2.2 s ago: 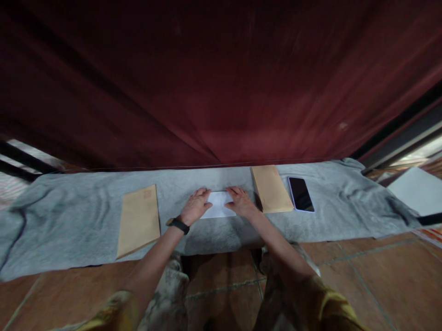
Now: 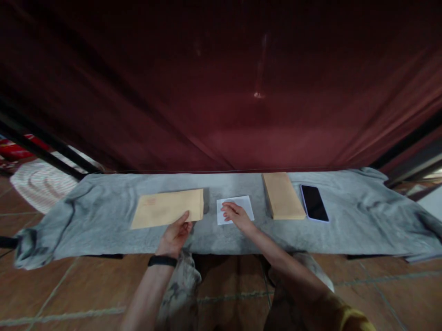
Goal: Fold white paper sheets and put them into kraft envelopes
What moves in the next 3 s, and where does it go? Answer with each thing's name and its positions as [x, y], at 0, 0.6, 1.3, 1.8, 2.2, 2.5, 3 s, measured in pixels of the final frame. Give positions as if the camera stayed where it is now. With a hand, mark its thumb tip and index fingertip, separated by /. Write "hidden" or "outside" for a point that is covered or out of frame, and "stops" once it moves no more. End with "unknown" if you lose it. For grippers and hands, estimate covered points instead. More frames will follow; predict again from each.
kraft envelope: [169, 208] [196, 210] [202, 217] [203, 218] stops
left hand: [187, 216]/[182, 211] [207, 218]/[202, 214] [208, 237]/[210, 199] [205, 233]/[209, 201] [207, 235]/[209, 204] [208, 233]/[209, 203] [211, 231]/[216, 203]
right hand: [226, 206]/[223, 205] [214, 213]/[214, 215] [218, 215]/[216, 215] [219, 215]/[218, 213] [221, 211]/[221, 202] [224, 210]/[222, 211] [222, 215]/[221, 216]

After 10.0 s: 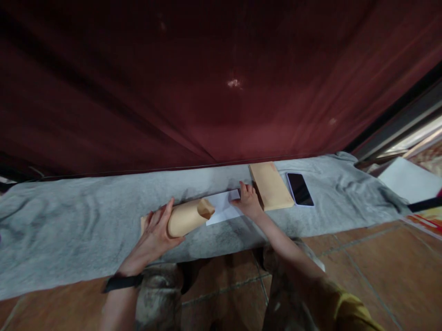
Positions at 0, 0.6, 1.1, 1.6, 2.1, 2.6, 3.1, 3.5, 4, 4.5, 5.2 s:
kraft envelope: [178, 220] [178, 220] [179, 220] [178, 221] [182, 225] [184, 225] [184, 224] [188, 224] [191, 223] stops
folded white paper sheet: [224, 206] [225, 206] [235, 197] [230, 213] [229, 212] [228, 209] [224, 215] [224, 215] hidden hidden hidden
left hand: [183, 235]/[174, 201] [181, 235]/[174, 200] [181, 234]/[173, 200] [182, 234]/[175, 200] [184, 240]/[183, 204] [184, 242]/[185, 205] [186, 241]/[185, 203] [190, 241]/[189, 204] [192, 239]/[193, 202] stops
right hand: [233, 202]/[240, 184] [234, 202]/[235, 197] [246, 195]/[246, 192] [246, 204]/[240, 201] [240, 200]/[238, 198] [238, 197]/[241, 198] [232, 209]/[231, 210] [228, 211]/[230, 213] [222, 216]/[219, 211] [219, 214]/[217, 212] [221, 212]/[217, 212]

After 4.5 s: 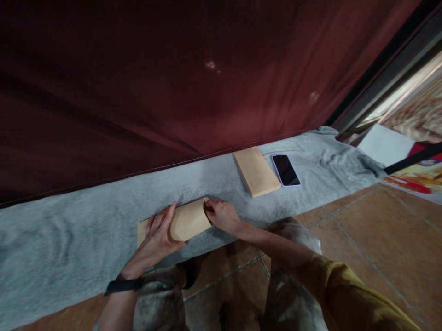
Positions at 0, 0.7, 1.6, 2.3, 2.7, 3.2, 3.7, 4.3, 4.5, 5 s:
kraft envelope: [177, 225] [177, 224] [179, 225] [186, 175] [195, 183] [194, 191] stops
left hand: [182, 240]/[174, 204] [181, 239]/[175, 205] [182, 241]/[182, 210] [164, 210]/[155, 198] [200, 209]/[195, 202] [197, 220]/[184, 203] [189, 222]/[180, 206] [192, 224]/[194, 214] [190, 221]/[193, 214] [187, 218]/[192, 214]
right hand: [206, 211]/[204, 209] [208, 207]/[204, 208] [207, 204]/[207, 203] [212, 185]/[214, 184] [213, 196]/[215, 196] [219, 206]/[217, 198] [207, 219]/[200, 214] [207, 218]/[204, 216] [207, 215]/[205, 214] [208, 210]/[207, 210]

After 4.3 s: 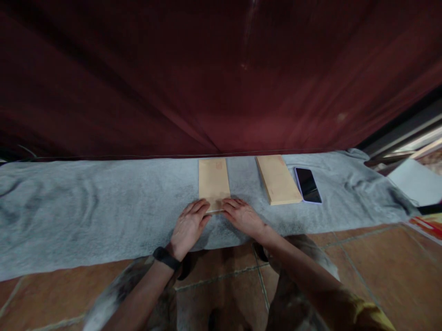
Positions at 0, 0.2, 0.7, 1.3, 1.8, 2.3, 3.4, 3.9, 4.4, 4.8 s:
kraft envelope: [213, 183] [214, 182] [213, 182] [214, 183] [214, 183] [214, 183] [214, 184] [218, 175] [222, 178] [224, 183]
left hand: [209, 216]/[212, 207] [208, 213]/[211, 207] [206, 209]/[210, 206] [218, 223]/[222, 211] [211, 227]/[214, 210] [212, 224]/[209, 211] [206, 207]/[198, 196] [215, 194]/[212, 185] [232, 204]/[231, 200] [220, 208]/[217, 198]
right hand: [224, 214]/[221, 211] [225, 210]/[222, 209] [226, 207]/[224, 206] [222, 208]/[218, 207] [215, 229]/[212, 210] [222, 227]/[222, 209] [214, 224]/[211, 211] [231, 202]/[224, 194] [237, 196]/[233, 199] [238, 202]/[239, 204]

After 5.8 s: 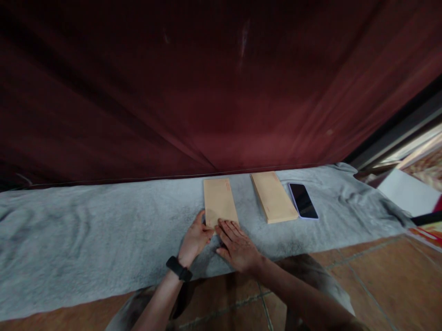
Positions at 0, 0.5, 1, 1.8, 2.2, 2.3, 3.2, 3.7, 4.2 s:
kraft envelope: [220, 202] [221, 200] [227, 187] [216, 199] [217, 201] [217, 200] [219, 202] stops
right hand: [217, 253]/[215, 230] [228, 231]/[223, 212] [243, 204]/[236, 197] [235, 217]/[236, 220] [238, 221]/[237, 218] [232, 223]/[229, 221] [231, 241]/[225, 228] [240, 237]/[235, 225] [239, 238]/[236, 224]

